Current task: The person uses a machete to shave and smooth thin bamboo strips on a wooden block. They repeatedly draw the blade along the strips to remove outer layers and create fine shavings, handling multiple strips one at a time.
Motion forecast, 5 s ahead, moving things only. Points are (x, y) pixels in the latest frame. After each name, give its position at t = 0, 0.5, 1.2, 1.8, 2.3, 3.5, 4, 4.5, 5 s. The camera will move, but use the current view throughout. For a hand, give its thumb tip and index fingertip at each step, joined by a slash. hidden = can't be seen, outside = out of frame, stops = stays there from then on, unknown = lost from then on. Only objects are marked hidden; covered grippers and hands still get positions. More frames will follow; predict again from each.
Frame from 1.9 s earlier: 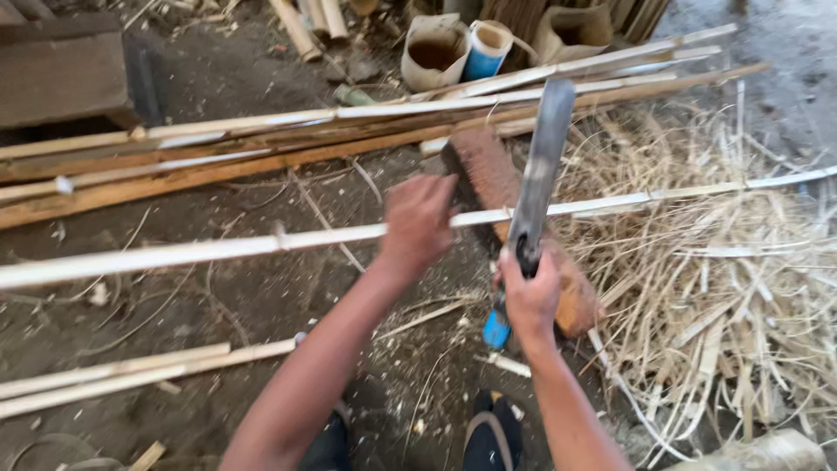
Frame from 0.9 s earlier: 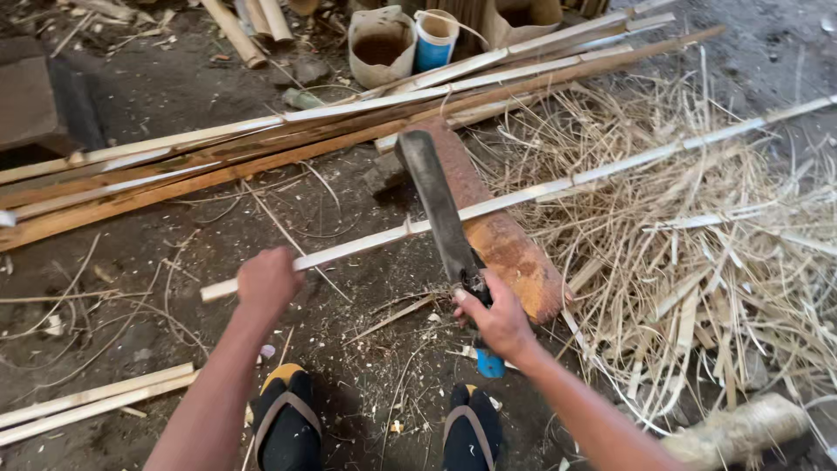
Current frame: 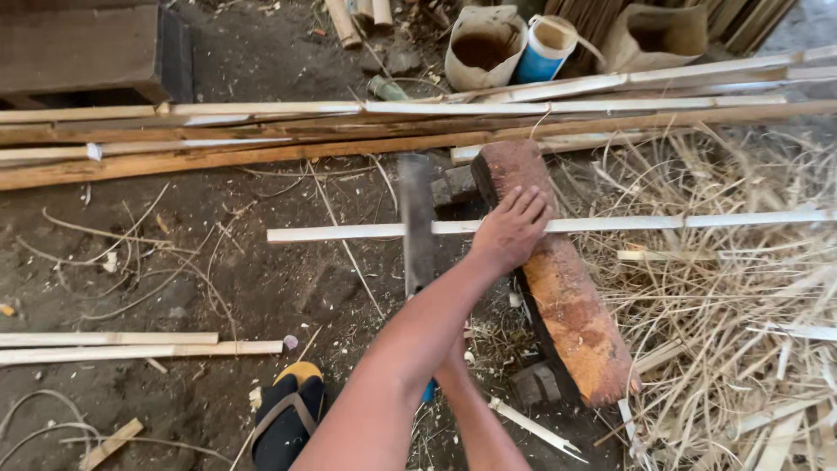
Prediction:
machete with blue handle: (418, 262) (452, 249) (424, 256) (346, 271) (304, 276) (356, 341) (471, 249) (437, 258) (281, 300)
long thin bamboo strip: (641, 222) (623, 216) (620, 217) (606, 215) (610, 218) (620, 205) (623, 211) (620, 217) (613, 210)
left hand: (539, 232)/(542, 207) (528, 228)/(545, 205) (529, 222)/(544, 205) (527, 228)/(544, 208) (528, 232)/(543, 207) (555, 213)/(562, 211) (550, 219)/(555, 221) (549, 222)/(556, 217) (560, 215)/(563, 213)
right hand: (428, 303)/(428, 309) (430, 294)/(430, 308) (404, 293)/(403, 294) (349, 309)/(360, 311) (317, 311)/(325, 318) (404, 365)/(412, 371) (459, 287)/(459, 293) (413, 282)/(415, 286) (303, 334)/(314, 338)

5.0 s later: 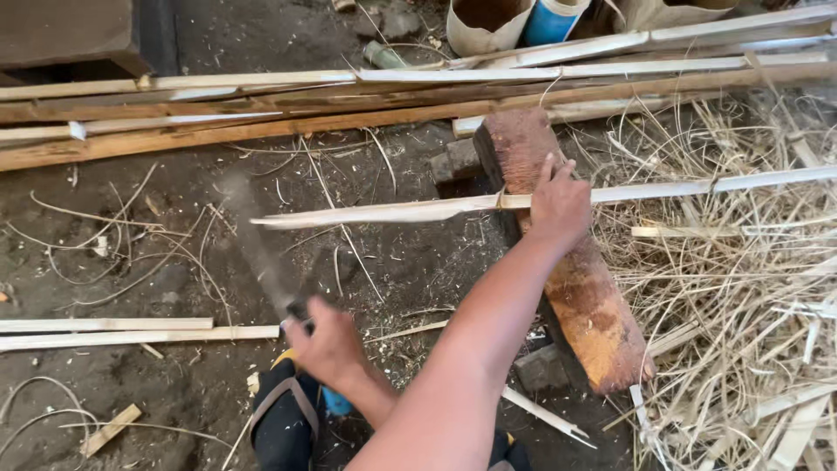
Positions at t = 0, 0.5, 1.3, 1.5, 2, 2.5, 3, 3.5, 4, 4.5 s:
machete with blue handle: (279, 285) (463, 233) (337, 261) (302, 274) (481, 248) (403, 260) (491, 228) (250, 266) (471, 233) (436, 241)
long thin bamboo strip: (647, 191) (663, 192) (653, 198) (662, 200) (656, 201) (659, 200) (654, 187) (651, 185) (680, 191) (673, 198)
left hand: (585, 195)/(589, 192) (586, 196)/(588, 198) (581, 204)/(587, 210) (591, 201)/(594, 207) (594, 202)/(596, 208) (609, 209)/(609, 185) (594, 198)/(590, 203) (593, 204)/(592, 213) stops
right hand: (302, 321)/(314, 325) (451, 275)/(454, 276) (346, 295)/(351, 296) (317, 309)/(322, 317) (458, 288)/(457, 293) (395, 304)/(397, 313) (416, 286)/(418, 290) (280, 312)/(296, 311) (428, 290)/(430, 299) (416, 264)/(417, 269)

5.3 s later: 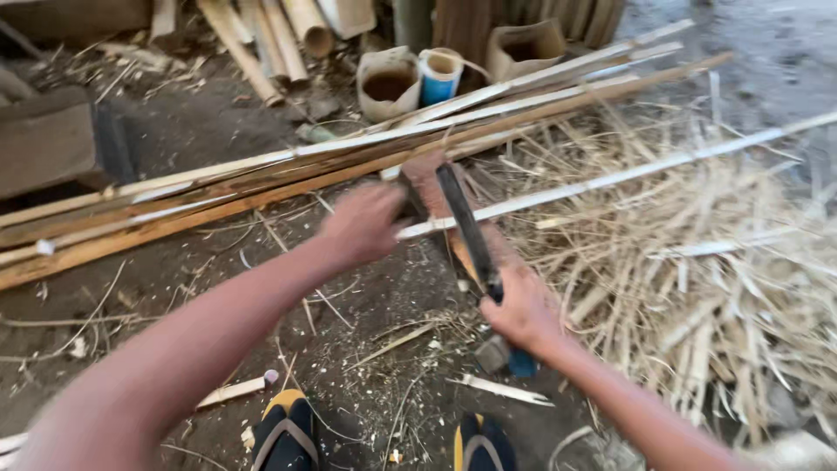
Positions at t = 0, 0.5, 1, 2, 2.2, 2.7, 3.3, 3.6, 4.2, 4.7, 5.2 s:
machete with blue handle: (480, 259) (526, 323) (473, 377) (469, 376) (608, 326) (558, 320) (496, 335) (578, 317) (488, 338) (571, 316) (485, 334)
long thin bamboo strip: (641, 170) (683, 219) (665, 246) (624, 254) (595, 261) (584, 261) (564, 272) (531, 280) (529, 277) (513, 279) (499, 282)
left hand: (399, 227)/(391, 211) (417, 338)/(405, 332) (409, 345)/(397, 347) (358, 373)/(349, 380) (323, 385)/(313, 391) (331, 385)/(316, 389) (371, 367)/(354, 360) (330, 373)/(317, 375) (336, 372)/(325, 374) (343, 367)/(321, 354) (370, 351)/(363, 351)
right hand: (485, 299)/(496, 275) (542, 394)/(566, 372) (507, 402)/(526, 392) (511, 408)/(526, 388) (590, 351)/(603, 358) (550, 355)/(568, 368) (507, 388)/(531, 384) (570, 355)/(589, 365) (508, 383)/(529, 376) (572, 362)/(596, 355) (492, 396)/(511, 391)

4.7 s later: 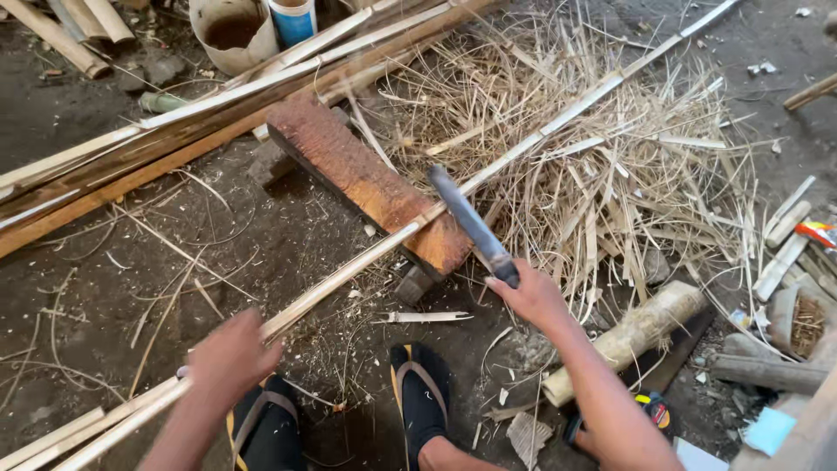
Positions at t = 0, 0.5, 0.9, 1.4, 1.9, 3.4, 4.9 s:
machete with blue handle: (481, 238) (407, 272) (416, 276) (418, 268) (371, 324) (543, 227) (469, 245)
long thin bamboo strip: (425, 218) (411, 224) (420, 233) (419, 227) (413, 242) (367, 260) (362, 273)
left hand: (276, 345)/(249, 339) (300, 321)/(293, 324) (285, 333)/(275, 340) (300, 321)/(279, 322) (260, 349)/(252, 345) (213, 378)/(195, 379) (285, 331)/(272, 337)
right hand: (488, 277)/(509, 267) (424, 324)/(441, 316) (433, 319)/(448, 311) (435, 317)/(451, 311) (421, 340)/(436, 321) (522, 269)/(531, 270) (461, 295)/(477, 290)

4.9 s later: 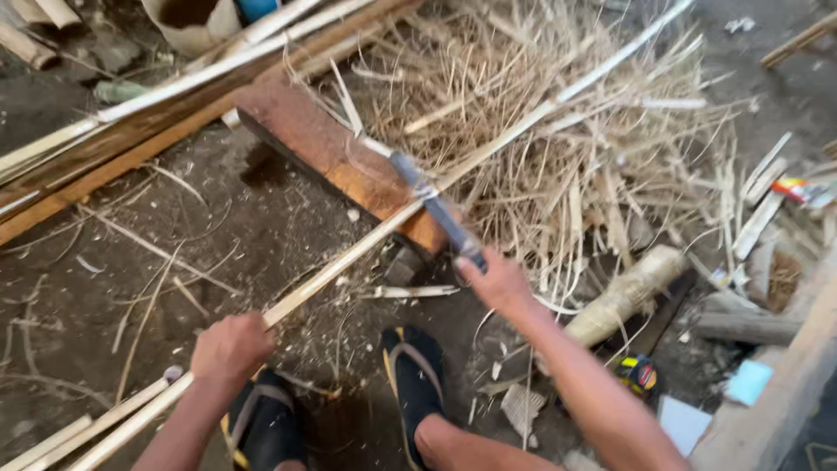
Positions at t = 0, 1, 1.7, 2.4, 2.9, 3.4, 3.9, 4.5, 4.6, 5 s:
machete with blue handle: (449, 225) (468, 212) (455, 213) (387, 276) (458, 231) (433, 239) (406, 263) (400, 281) (442, 249) (453, 225)
long thin bamboo strip: (343, 262) (325, 265) (307, 261) (299, 301) (302, 296) (284, 308) (290, 308) (274, 329) (268, 338) (249, 331)
left hand: (267, 328)/(256, 336) (310, 295)/(292, 300) (245, 319)/(238, 321) (233, 354)/(229, 358) (271, 336)/(255, 331) (257, 336)/(249, 340) (241, 349)/(236, 347) (318, 300)/(311, 307) (296, 313)/(291, 309) (259, 346)/(253, 348)
right hand: (444, 277)/(460, 269) (472, 261)/(483, 270) (451, 271)/(469, 267) (416, 316)/(437, 304) (465, 277)/(485, 263) (441, 284)/(457, 280) (432, 300)/(450, 288) (437, 302)/(458, 287) (451, 290)/(468, 283) (452, 288)/(472, 277)

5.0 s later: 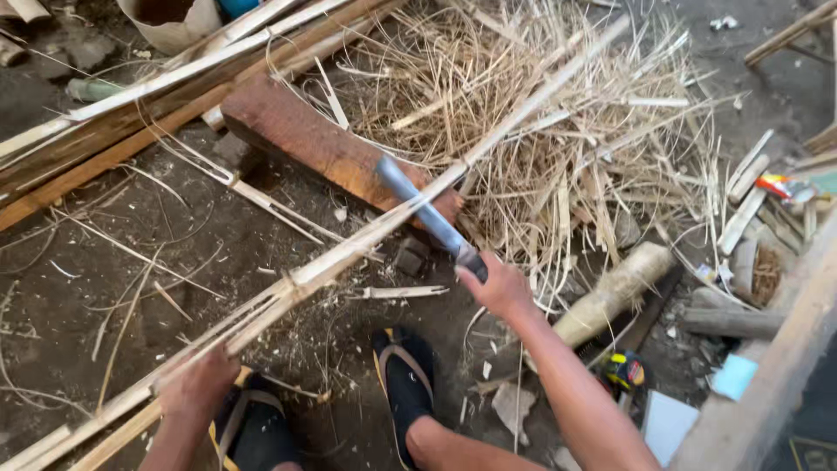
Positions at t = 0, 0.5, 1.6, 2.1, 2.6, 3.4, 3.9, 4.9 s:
machete with blue handle: (442, 232) (451, 232) (429, 256) (393, 295) (423, 251) (388, 308) (451, 215) (477, 206)
long thin bamboo strip: (235, 343) (230, 354) (225, 355) (240, 357) (233, 354) (212, 376) (175, 396) (159, 408)
left hand: (246, 358)/(239, 361) (225, 370)/(209, 368) (218, 368)/(202, 375) (304, 315)/(296, 326) (249, 352)/(244, 347) (277, 338)/(266, 342) (242, 371)/(227, 359) (195, 395)/(190, 369)
right hand: (442, 294)/(462, 283) (461, 275)/(476, 276) (458, 288)/(474, 278) (430, 313)/(452, 304) (450, 287)/(467, 280) (434, 313)/(449, 295) (449, 285)/(467, 272) (485, 250)/(503, 249)

